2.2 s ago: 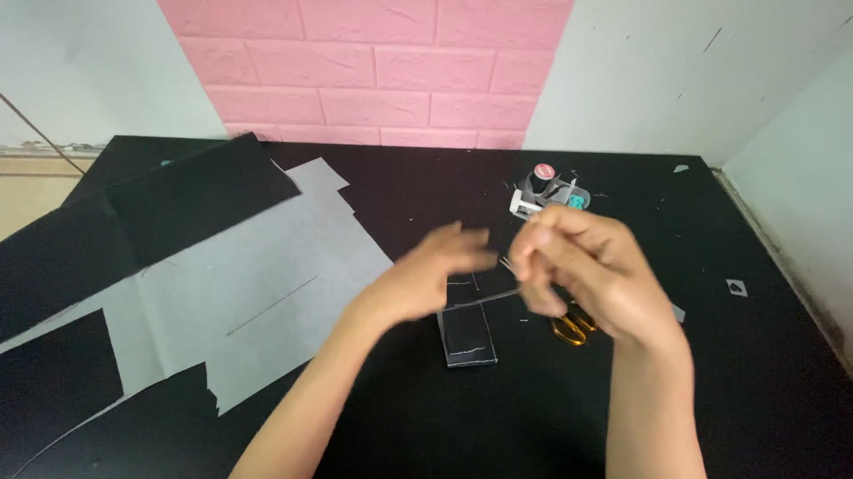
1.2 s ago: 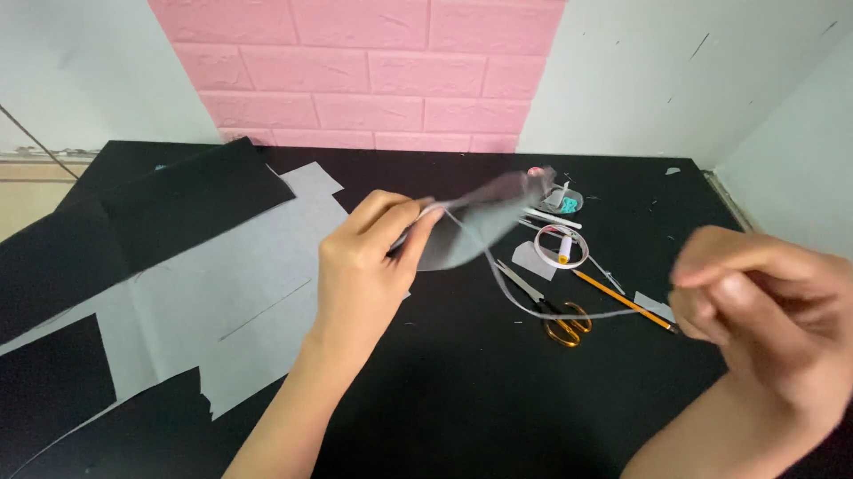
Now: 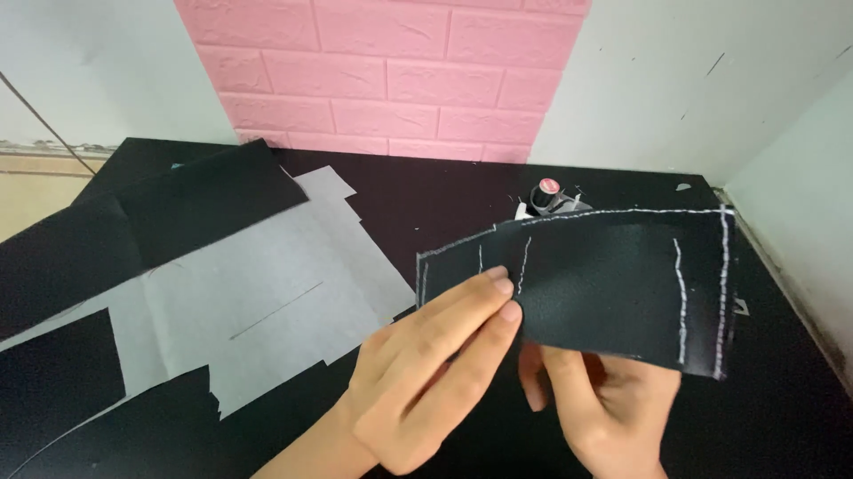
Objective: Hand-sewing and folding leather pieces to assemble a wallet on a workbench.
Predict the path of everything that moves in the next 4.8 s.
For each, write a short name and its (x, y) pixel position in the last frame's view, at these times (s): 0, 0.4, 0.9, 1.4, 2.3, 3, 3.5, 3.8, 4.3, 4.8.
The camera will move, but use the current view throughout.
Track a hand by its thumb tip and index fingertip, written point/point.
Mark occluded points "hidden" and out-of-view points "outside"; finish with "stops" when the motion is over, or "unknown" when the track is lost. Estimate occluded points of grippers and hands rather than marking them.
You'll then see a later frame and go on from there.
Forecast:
black leather wallet with white stitching: (573, 286) (585, 303) (587, 296) (599, 299) (567, 279) (438, 250) (500, 288) (521, 237) (413, 164) (518, 201)
sewing needle with white thread: hidden hidden hidden hidden hidden (450, 215) (506, 258) (525, 266) (743, 302) (571, 294)
left hand: (497, 325)/(511, 307) (507, 332)/(508, 319) (505, 322)/(508, 317) (509, 347)/(524, 329) (518, 332)/(520, 324) (402, 220)/(436, 233) (495, 259)/(491, 248) (496, 268)/(473, 284) (403, 207)/(397, 217) (476, 246)/(483, 237)
right hand: (540, 322)/(540, 385) (537, 326)/(530, 388) (544, 321)/(548, 399) (586, 322)/(598, 409) (549, 307)/(545, 399) (667, 254)/(638, 259) (523, 262)/(531, 274) (563, 262)/(555, 276) outside/(826, 329) (608, 263)/(621, 227)

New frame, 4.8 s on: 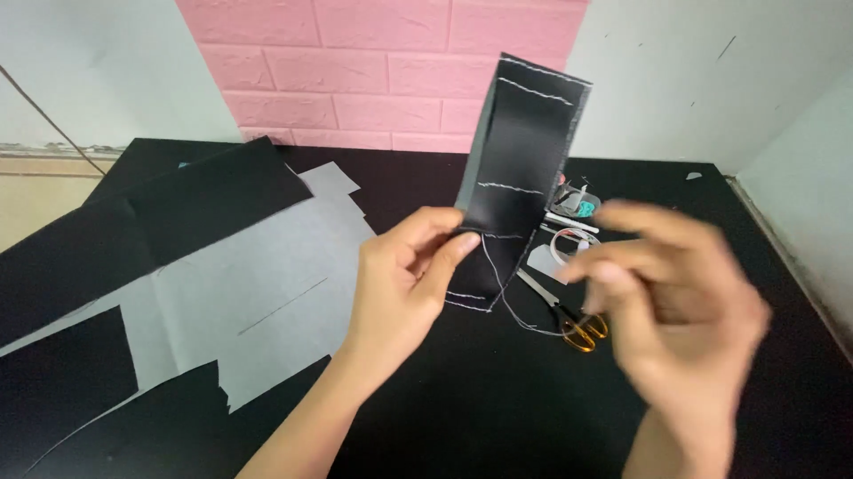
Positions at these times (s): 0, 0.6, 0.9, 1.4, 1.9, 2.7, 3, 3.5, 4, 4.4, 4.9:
black leather wallet with white stitching: (513, 193) (510, 200) (508, 201) (490, 206) (508, 208) (502, 248) (501, 235) (510, 213) (474, 241) (468, 305) (468, 305)
sewing needle with white thread: (566, 286) (503, 254) (504, 255) (507, 262) (512, 255) (511, 265) (514, 277) (446, 237) (372, 311) (503, 250) (524, 261)
left hand: (472, 240)/(479, 230) (479, 257)/(484, 252) (479, 258)/(485, 251) (484, 266)/(494, 263) (489, 260)/(502, 246) (489, 262)/(488, 265) (493, 264)/(494, 264) (422, 227)/(419, 240) (261, 294)/(259, 313) (487, 291)/(491, 309) (483, 322)/(496, 253)
right hand: (604, 254)/(617, 217) (522, 275)/(516, 264) (523, 272)/(517, 265) (527, 275)/(520, 276) (522, 262)/(526, 268) (525, 267)/(527, 272) (538, 264)/(538, 267) (548, 215)/(544, 237) (498, 230)/(498, 243) (495, 248)/(474, 247) (533, 257)/(519, 268)

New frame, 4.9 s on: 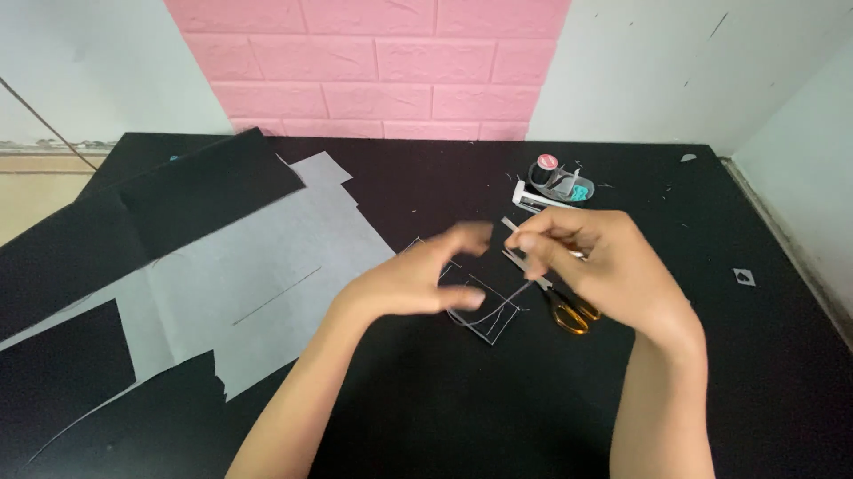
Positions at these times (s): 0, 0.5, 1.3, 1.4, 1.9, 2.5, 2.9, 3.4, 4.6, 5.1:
black leather wallet with white stitching: (460, 290) (462, 267) (468, 213) (496, 197) (495, 227) (535, 244) (528, 238) (500, 221) (482, 309) (467, 296)
sewing needle with white thread: (514, 246) (661, 159) (517, 266) (498, 267) hidden hidden hidden hidden (491, 276) (496, 246)
left hand: (476, 309)/(488, 240) (441, 262)/(447, 268) (434, 225)/(436, 221) (446, 257)/(448, 240) (476, 317)/(478, 288) (469, 348)/(480, 311) (483, 339)/(490, 306) (482, 307)/(484, 281) (483, 259)/(485, 277) (459, 229)/(458, 230)
right hand: (523, 242)/(509, 253) (666, 174)/(648, 188) (534, 294)/(520, 270) (506, 285)/(498, 269) (502, 307)/(503, 327) (540, 291)/(518, 341) (542, 294)/(528, 343) (521, 284)/(531, 328) (506, 279)/(507, 286) (505, 258)/(507, 266)

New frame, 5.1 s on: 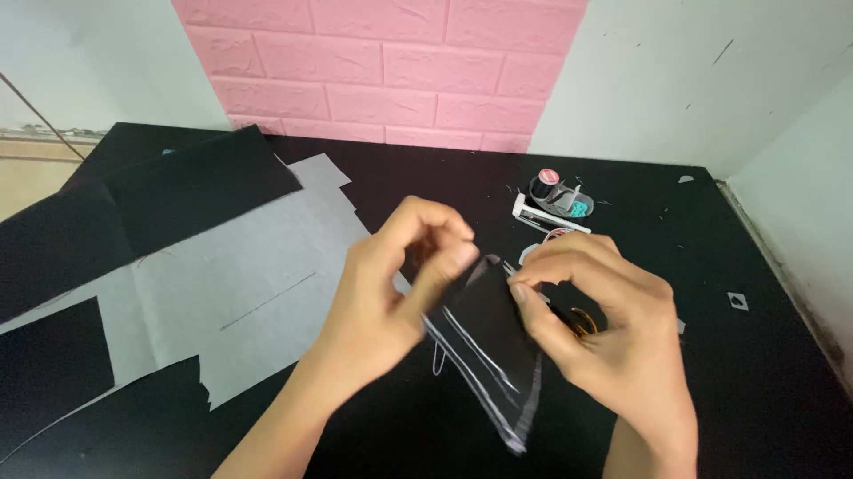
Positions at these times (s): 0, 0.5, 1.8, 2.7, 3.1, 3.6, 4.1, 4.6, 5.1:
black leather wallet with white stitching: (486, 333) (463, 239) (457, 280) (458, 284) (459, 285) (453, 280) (453, 281) (466, 287) (456, 283)
sewing needle with white thread: (508, 271) (537, 226) (456, 297) (456, 299) (457, 298) (459, 297) (470, 306) (462, 302) (463, 299)
left hand: (472, 254)/(470, 253) (464, 271)/(437, 285) (446, 299)/(455, 287) (447, 300)/(456, 288) (446, 301)/(454, 291) (446, 304)/(454, 292) (451, 318)/(473, 296) (447, 308)/(460, 290) (444, 301)/(456, 286)
right hand: (517, 284)/(518, 293) (551, 223)/(544, 234) (464, 306)/(458, 299) (468, 306)/(460, 301) (465, 305)/(458, 300) (470, 303)/(462, 298) (480, 307)/(471, 312) stops

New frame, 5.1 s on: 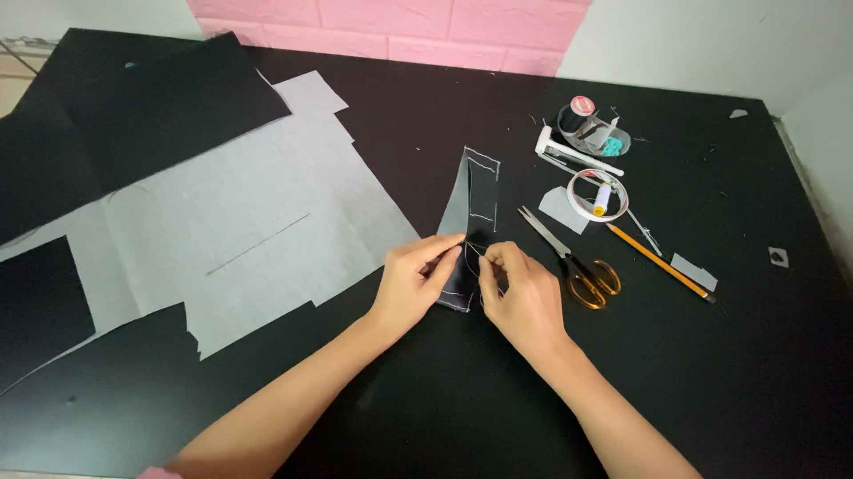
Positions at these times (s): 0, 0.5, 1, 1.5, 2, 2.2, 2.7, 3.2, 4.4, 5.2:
black leather wallet with white stitching: (468, 232) (475, 231) (452, 233) (465, 241) (473, 252) (456, 268) (459, 302) (447, 267) (451, 250) (482, 248)
sewing needle with white thread: (476, 250) (481, 255) (446, 245) (445, 243) (254, 200) (267, 281) (488, 273) (644, 192) (618, 221) (479, 270)
left hand: (454, 252)/(468, 235) (452, 256)/(455, 228) (447, 242)/(452, 244) (435, 226)/(433, 238) (185, 157)/(175, 165) (186, 210)/(187, 217) (485, 276)/(484, 279) (427, 286)/(455, 262) (441, 246)/(446, 245) (468, 265)/(473, 262)
right hand: (487, 262)/(485, 265) (490, 258)/(486, 263) (501, 243)/(495, 236) (482, 251)/(476, 256) (497, 255)/(497, 259) (483, 266)/(481, 265) (487, 273)/(466, 276) (634, 209)/(630, 196) (631, 209)/(626, 201) (486, 274)/(482, 268)

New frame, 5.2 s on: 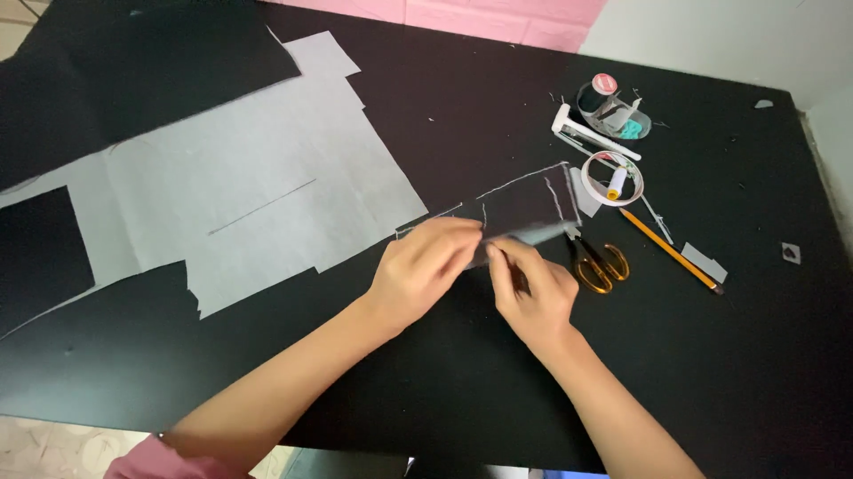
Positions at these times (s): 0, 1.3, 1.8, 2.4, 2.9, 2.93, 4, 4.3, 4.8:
black leather wallet with white stitching: (493, 220) (510, 235) (519, 241) (493, 221) (463, 205) (459, 210) (484, 254) stops
sewing needle with white thread: (488, 243) (495, 271) (492, 266) (488, 259) (455, 201) (454, 201) (464, 238) (490, 243) (490, 239)
left hand: (478, 236)/(483, 233) (488, 249)/(494, 254) (491, 279)/(503, 283) (476, 251)/(482, 252) (447, 211)/(457, 214) (444, 209)/(454, 214) (469, 234)/(459, 241) (484, 247)/(472, 252) (476, 247)/(470, 251)
right hand: (494, 249)/(490, 242) (509, 267)/(503, 272) (534, 277)/(525, 269) (499, 258)/(490, 270) (548, 239)/(541, 228) (563, 237)/(562, 222) (500, 233)/(496, 243) (495, 242)/(489, 248) (497, 238)/(492, 241)

